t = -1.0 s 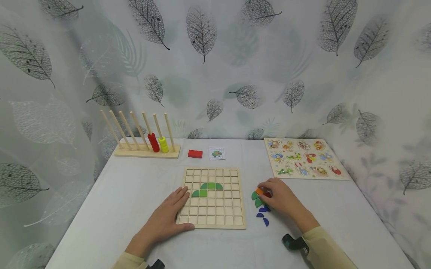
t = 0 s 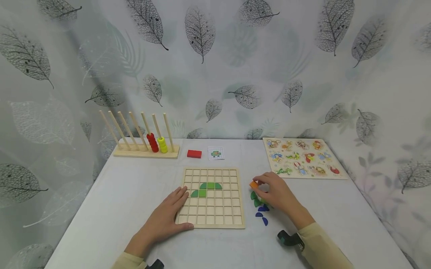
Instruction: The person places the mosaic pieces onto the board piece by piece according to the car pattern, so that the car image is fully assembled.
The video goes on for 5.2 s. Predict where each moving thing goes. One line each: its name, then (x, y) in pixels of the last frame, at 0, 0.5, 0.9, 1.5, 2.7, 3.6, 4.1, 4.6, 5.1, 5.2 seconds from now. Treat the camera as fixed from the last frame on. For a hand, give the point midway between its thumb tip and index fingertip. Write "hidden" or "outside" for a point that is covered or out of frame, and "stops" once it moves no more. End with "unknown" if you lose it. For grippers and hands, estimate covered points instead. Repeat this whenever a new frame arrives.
orange square mosaic piece: (254, 185) (248, 182) (245, 182) (234, 181) (219, 184) (211, 188) (211, 191) stops
right hand: (255, 187) (249, 184) (246, 183) (237, 183) (222, 186) (213, 190) stops

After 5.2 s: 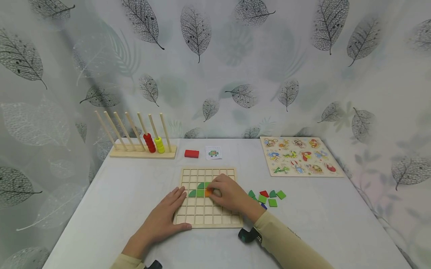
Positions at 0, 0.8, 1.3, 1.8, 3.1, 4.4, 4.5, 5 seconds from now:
right hand: (210, 193) (210, 194) (212, 191) (221, 187) (250, 179) (265, 191) (265, 192) (266, 194)

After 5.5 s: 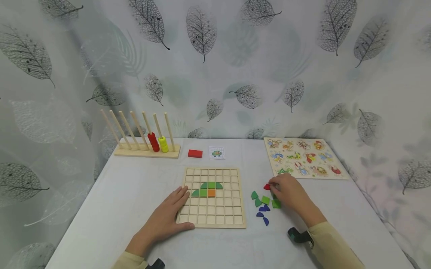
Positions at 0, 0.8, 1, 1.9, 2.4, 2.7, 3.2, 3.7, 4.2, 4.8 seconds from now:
red quarter-circle mosaic piece: (267, 187) (266, 185) (266, 185) (265, 182) (262, 180) (259, 179) (253, 178) (245, 180) (239, 181) (231, 183)
right hand: (271, 188) (265, 187) (266, 187) (267, 184) (262, 181) (259, 181) (254, 180) (246, 183) (239, 183) (232, 185)

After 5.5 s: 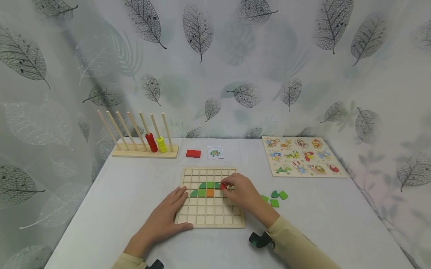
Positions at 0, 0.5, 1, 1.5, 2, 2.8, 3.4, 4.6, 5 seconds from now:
right hand: (223, 188) (220, 192) (218, 194) (218, 194) (218, 194) (228, 188) (243, 185) (254, 195) (255, 195)

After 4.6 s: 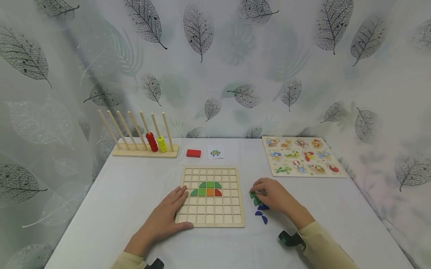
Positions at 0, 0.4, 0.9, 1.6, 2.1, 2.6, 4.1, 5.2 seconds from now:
green quarter-circle mosaic piece: (253, 195) (253, 194) (255, 193) (255, 192) (256, 190) (256, 188) (248, 182) (237, 183)
right hand: (254, 195) (255, 195) (258, 191) (256, 194) (257, 193) (257, 190) (249, 184) (237, 185)

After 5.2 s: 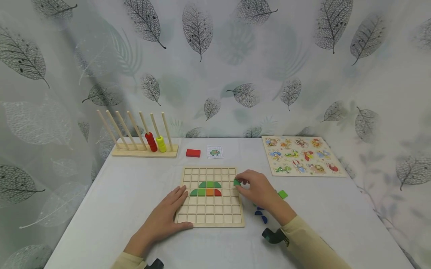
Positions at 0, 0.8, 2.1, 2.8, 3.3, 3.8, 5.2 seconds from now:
green quarter-circle mosaic piece: (237, 182) (232, 184) (227, 189) stops
right hand: (237, 184) (232, 186) (227, 191) (226, 193) (226, 194) (226, 193) (251, 187)

